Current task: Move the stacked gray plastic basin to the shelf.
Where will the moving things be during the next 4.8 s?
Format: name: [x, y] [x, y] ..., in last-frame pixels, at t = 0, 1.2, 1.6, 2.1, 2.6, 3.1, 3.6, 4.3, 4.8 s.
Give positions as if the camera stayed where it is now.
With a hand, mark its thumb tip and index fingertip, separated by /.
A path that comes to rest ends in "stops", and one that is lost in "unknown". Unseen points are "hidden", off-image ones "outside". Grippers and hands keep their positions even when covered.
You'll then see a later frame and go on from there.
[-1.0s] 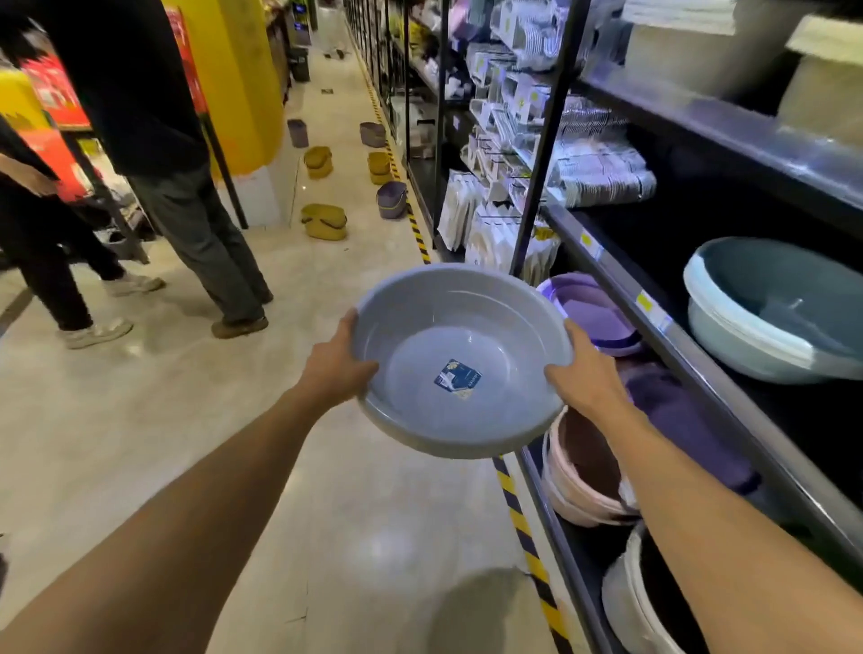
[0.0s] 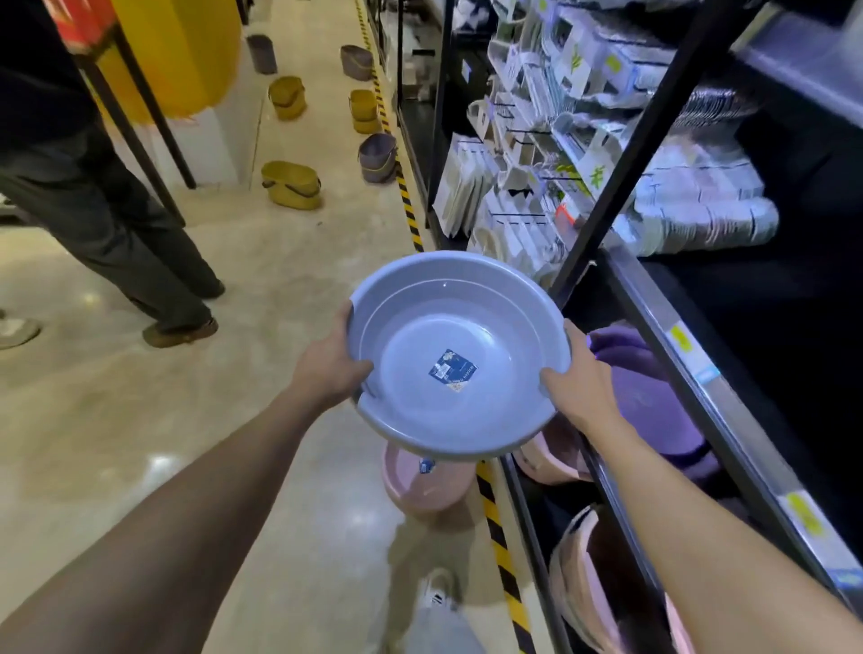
stack of gray plastic basins: [457, 355] [430, 455] [429, 460] [428, 464] [426, 466] [424, 462] [425, 410] [447, 229] [528, 210]
pink plastic basin: [429, 476] [429, 476] [429, 476] [429, 476] [420, 511] [420, 503] [419, 456] [427, 315] [472, 303]
left hand: [367, 367]/[355, 302] [388, 456]/[383, 426] [386, 457]/[383, 427] [389, 463]/[383, 434] [394, 471]/[379, 442] [394, 465]/[379, 439] [389, 416]/[373, 387] [371, 222]/[351, 166] [448, 186]/[445, 112]
right hand: [549, 375]/[552, 321] [466, 468]/[472, 445] [466, 475]/[477, 451] [463, 476]/[475, 454] [453, 484]/[470, 458] [457, 481]/[469, 456] [466, 429]/[479, 403] [534, 266]/[570, 223] [626, 282]/[692, 219]

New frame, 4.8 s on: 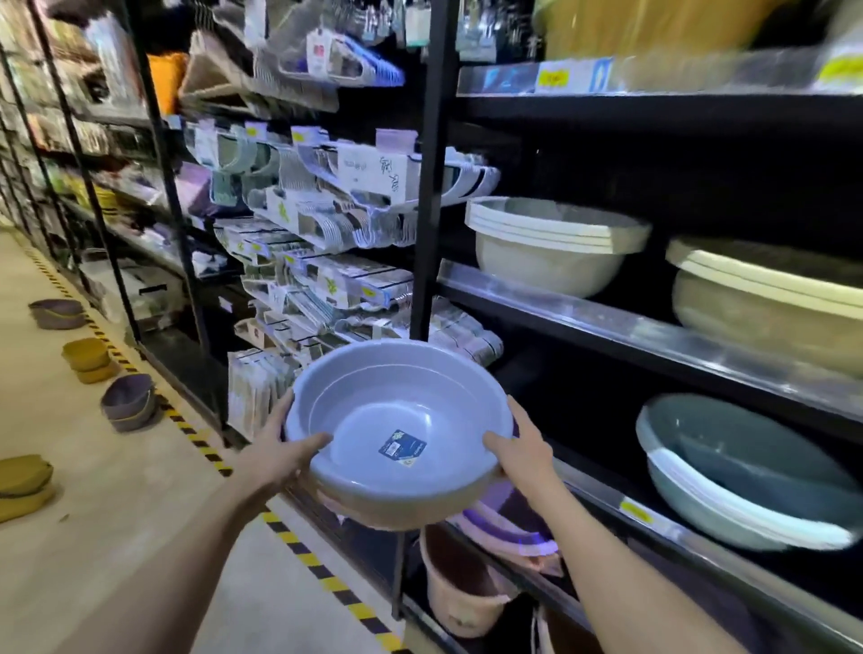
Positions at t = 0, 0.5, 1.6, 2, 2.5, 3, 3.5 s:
stack of gray plastic basins: [401, 423] [540, 410] [545, 385] [539, 384] [535, 383] [529, 378] [537, 375]
pink plastic basin: [398, 516] [522, 489] [534, 444] [528, 443] [525, 441] [521, 440] [530, 433]
left hand: [328, 433]/[299, 380] [476, 403]/[455, 364] [497, 356]/[489, 368] [496, 361]/[483, 371] [493, 362]/[483, 357] [491, 408]/[481, 361] [505, 390]/[491, 374]
right hand: [486, 440]/[497, 389] [617, 437]/[642, 407] [606, 407]/[628, 429] [595, 408]/[605, 429] [593, 400]/[641, 419] [536, 423]/[591, 412] [544, 413]/[580, 418]

